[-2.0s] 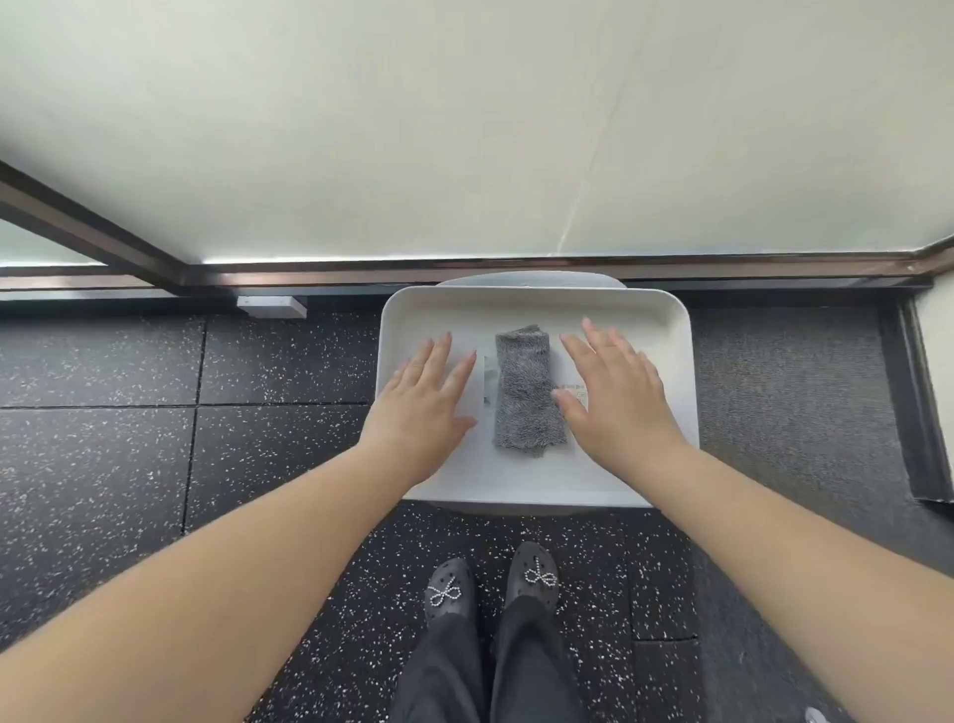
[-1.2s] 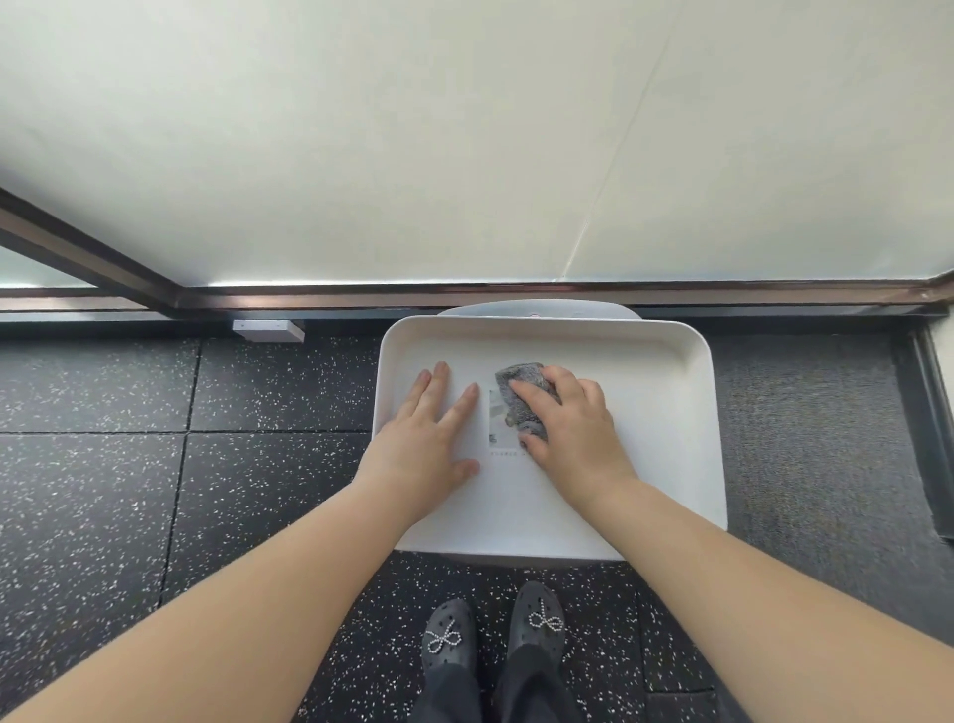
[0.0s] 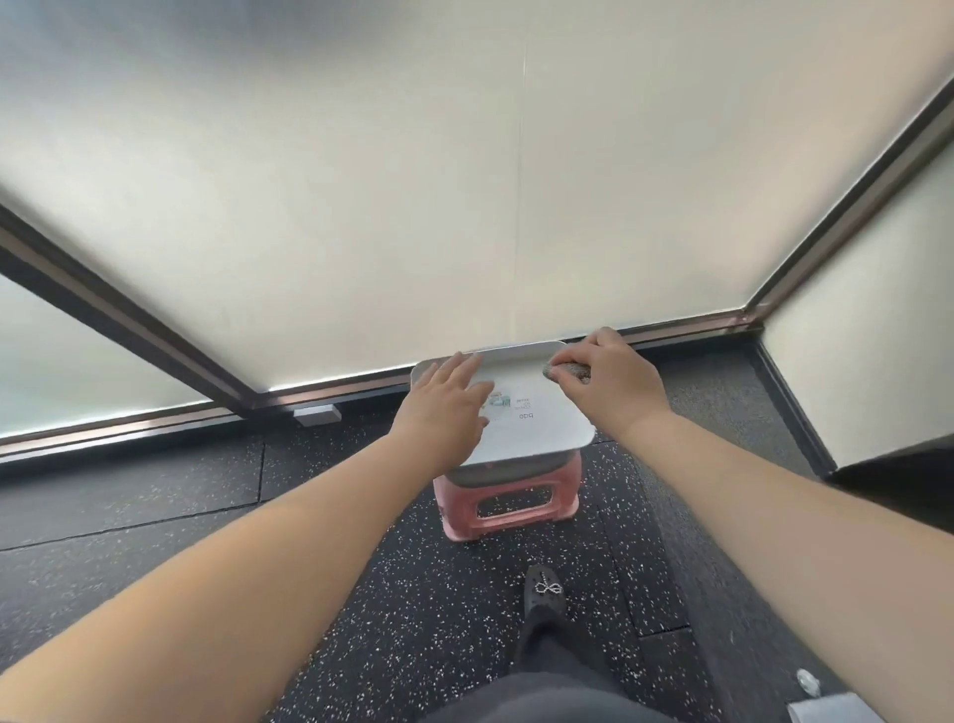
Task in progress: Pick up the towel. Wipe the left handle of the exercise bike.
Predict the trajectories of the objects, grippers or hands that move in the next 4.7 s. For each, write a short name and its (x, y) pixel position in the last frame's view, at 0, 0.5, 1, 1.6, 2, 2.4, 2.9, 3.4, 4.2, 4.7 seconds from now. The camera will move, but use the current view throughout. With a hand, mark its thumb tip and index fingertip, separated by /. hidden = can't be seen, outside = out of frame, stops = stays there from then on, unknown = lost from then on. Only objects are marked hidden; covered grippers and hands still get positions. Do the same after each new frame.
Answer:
small gray towel: (569, 373) (738, 526) outside outside hidden hidden hidden hidden hidden hidden
left hand: (487, 410)/(491, 372) (566, 525)/(577, 461) outside/(951, 663) outside unknown
right hand: (552, 366)/(551, 364) (722, 518)/(722, 485) outside outside unknown

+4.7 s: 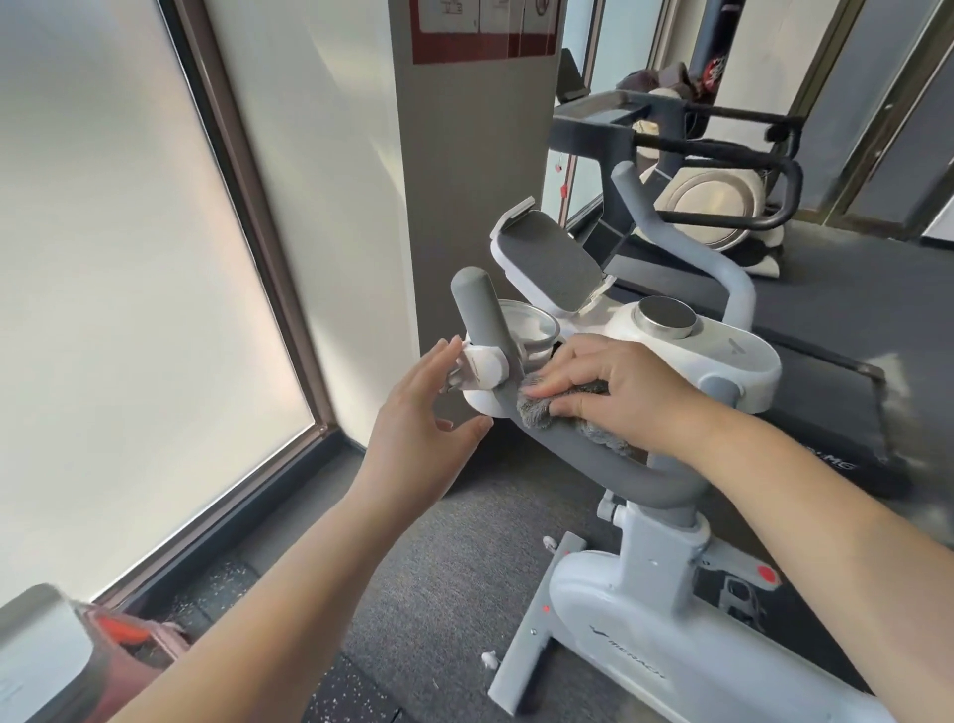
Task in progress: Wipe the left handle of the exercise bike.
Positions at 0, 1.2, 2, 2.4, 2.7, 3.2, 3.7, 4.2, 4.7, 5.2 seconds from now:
small gray towel: (569, 402) (588, 417) (631, 450) (674, 474) (705, 477) (731, 434) (746, 395) (731, 421) (727, 450) (679, 375)
left hand: (490, 416)/(468, 329) (512, 389)/(456, 335) (543, 418)/(476, 351) (582, 437)/(514, 373) (651, 459)/(605, 399) (661, 463)/(622, 423) (665, 462)/(626, 421) (661, 463)/(626, 422) (660, 469)/(630, 426) (602, 426)/(578, 385)
right hand: (544, 411)/(522, 385) (565, 422)/(540, 409) (614, 446)/(590, 440) (670, 464)/(652, 475) (703, 470)/(693, 489) (733, 424)/(727, 449) (759, 382)/(732, 403) (735, 416)/(719, 423) (709, 445)/(706, 461) (639, 362)/(630, 352)

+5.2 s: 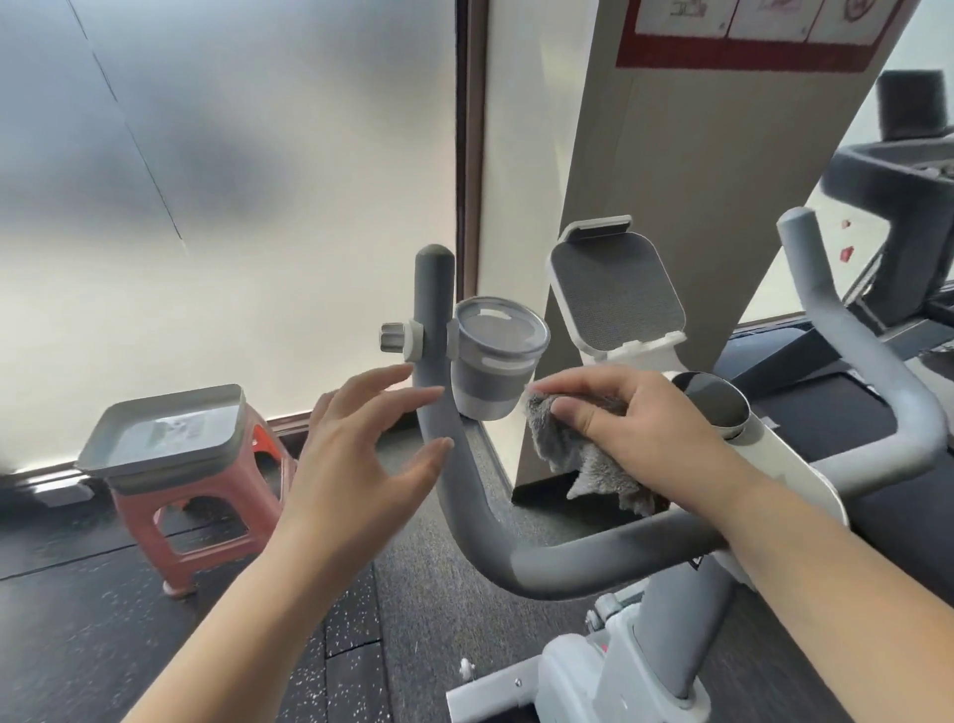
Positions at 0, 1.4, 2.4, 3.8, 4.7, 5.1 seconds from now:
small gray towel: (584, 447) (479, 295) (484, 315) (540, 501) (546, 512) (584, 523)
left hand: (449, 442)/(448, 390) (437, 379)/(418, 294) (439, 375)/(418, 294) (432, 416)/(410, 340) (445, 455)/(435, 394) (479, 493)/(469, 442)
right hand: (545, 408)/(530, 388) (450, 235)/(431, 253) (457, 273)/(453, 257) (475, 466)/(481, 456) (489, 493)/(496, 470) (524, 535)/(529, 518)

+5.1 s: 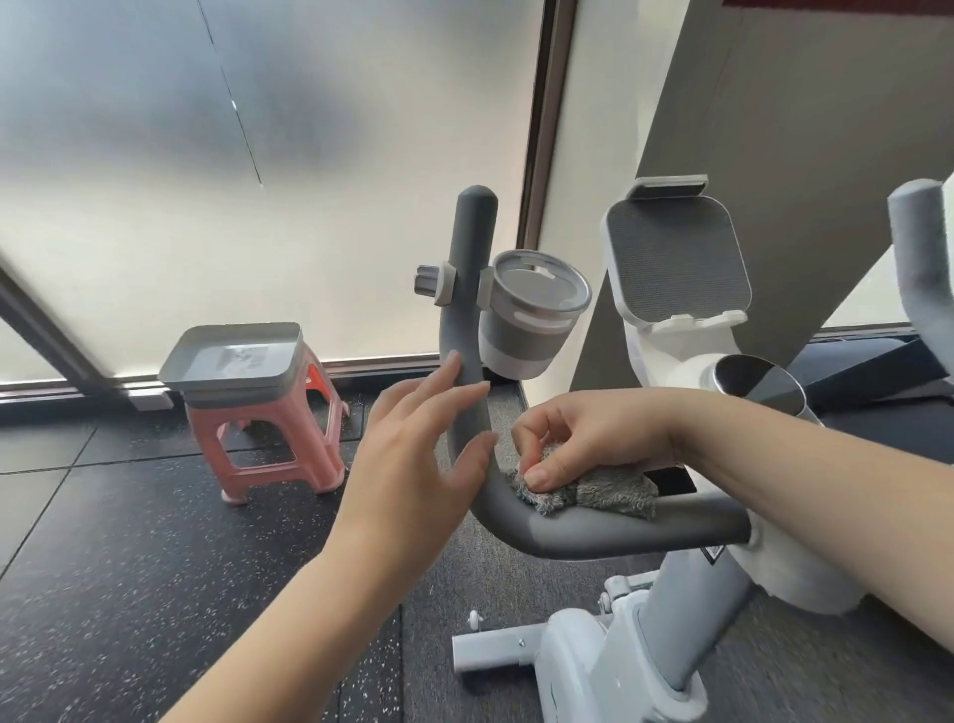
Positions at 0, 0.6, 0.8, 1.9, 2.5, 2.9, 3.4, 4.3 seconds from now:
small gray towel: (589, 489) (663, 478) (677, 478) (606, 482) (545, 405) (412, 355) (425, 389) (427, 435)
left hand: (487, 443)/(484, 390) (517, 471)/(497, 409) (508, 471)/(497, 410) (496, 442)/(497, 396) (542, 360)/(561, 337) (392, 308)/(387, 288) (438, 330)/(443, 327) (439, 386)/(462, 381)
right hand: (526, 490)/(533, 474) (612, 505)/(615, 491) (618, 495)/(624, 481) (530, 450)/(539, 447) (545, 349)/(545, 328) (532, 332)/(522, 297) (464, 321)/(478, 232) (453, 357)/(470, 247)

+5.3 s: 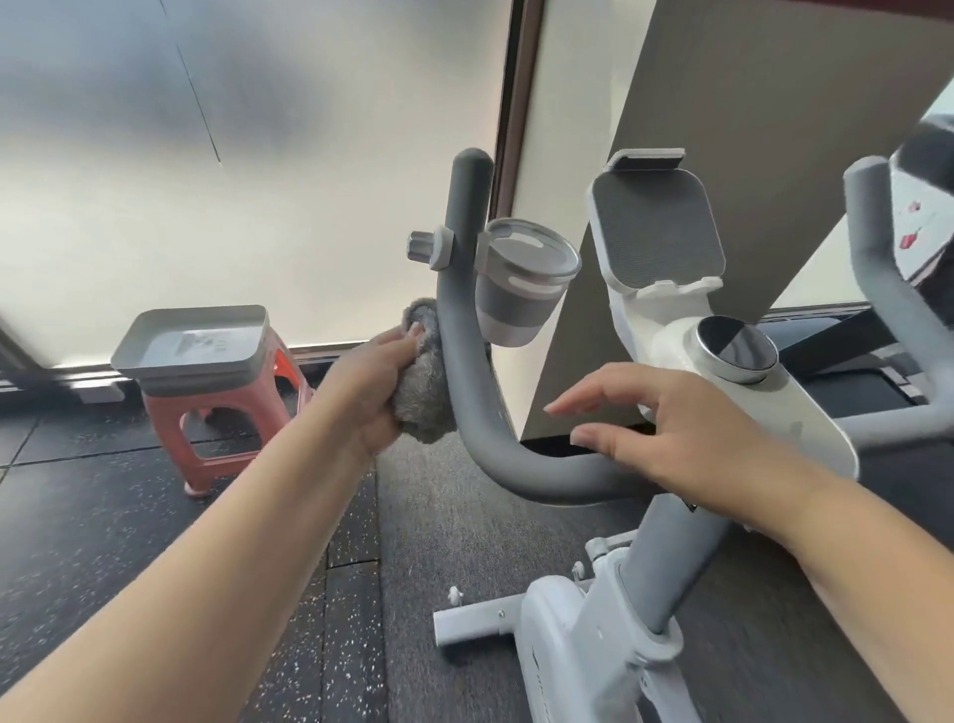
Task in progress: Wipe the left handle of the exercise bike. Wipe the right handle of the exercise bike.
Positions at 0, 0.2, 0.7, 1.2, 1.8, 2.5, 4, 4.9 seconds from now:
small gray towel: (423, 379) (435, 449) (439, 444) (458, 483) (583, 570) (692, 557) (550, 542) (465, 662)
left hand: (429, 331)/(449, 333) (445, 396)/(467, 396) (437, 392)/(444, 369) (427, 415)/(454, 407) (586, 514)/(586, 489) (674, 513)/(688, 473) (540, 495)/(539, 457) (455, 613)/(445, 568)
right hand: (569, 436)/(550, 414) (583, 471)/(565, 455) (605, 470)/(589, 457) (637, 471)/(621, 451) (691, 491)/(674, 445) (698, 491)/(677, 443) (704, 495)/(681, 445) (691, 595)/(667, 549)

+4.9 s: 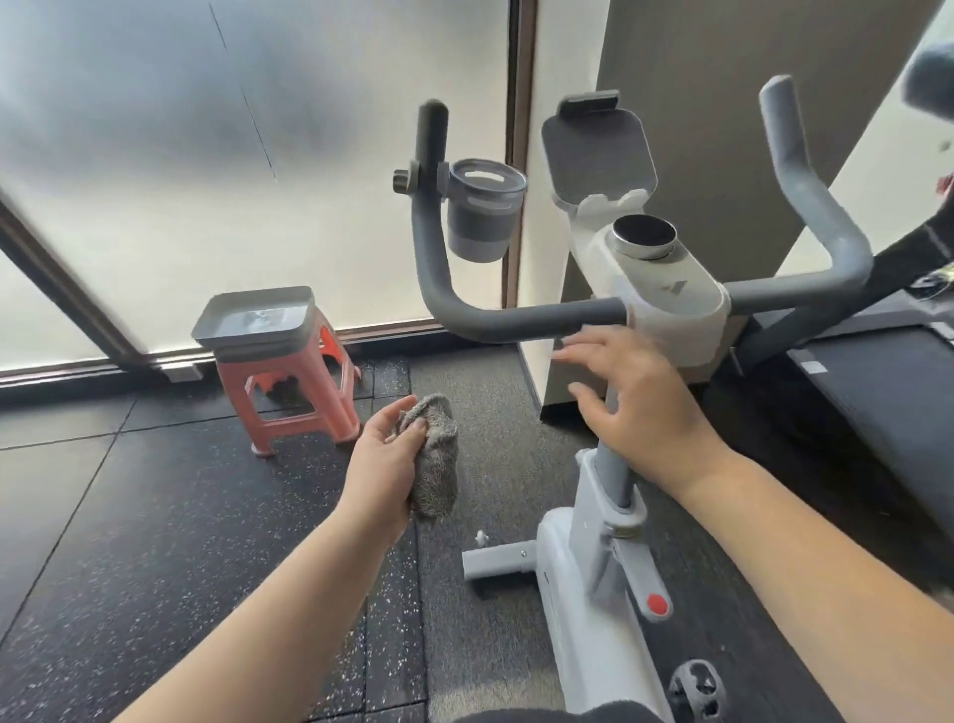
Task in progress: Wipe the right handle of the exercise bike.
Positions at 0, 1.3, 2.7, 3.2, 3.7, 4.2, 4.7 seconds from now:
small gray towel: (432, 459) outside hidden hidden hidden hidden outside
left hand: (423, 422)/(419, 400) outside unknown
right hand: (580, 388)/(558, 353) outside unknown

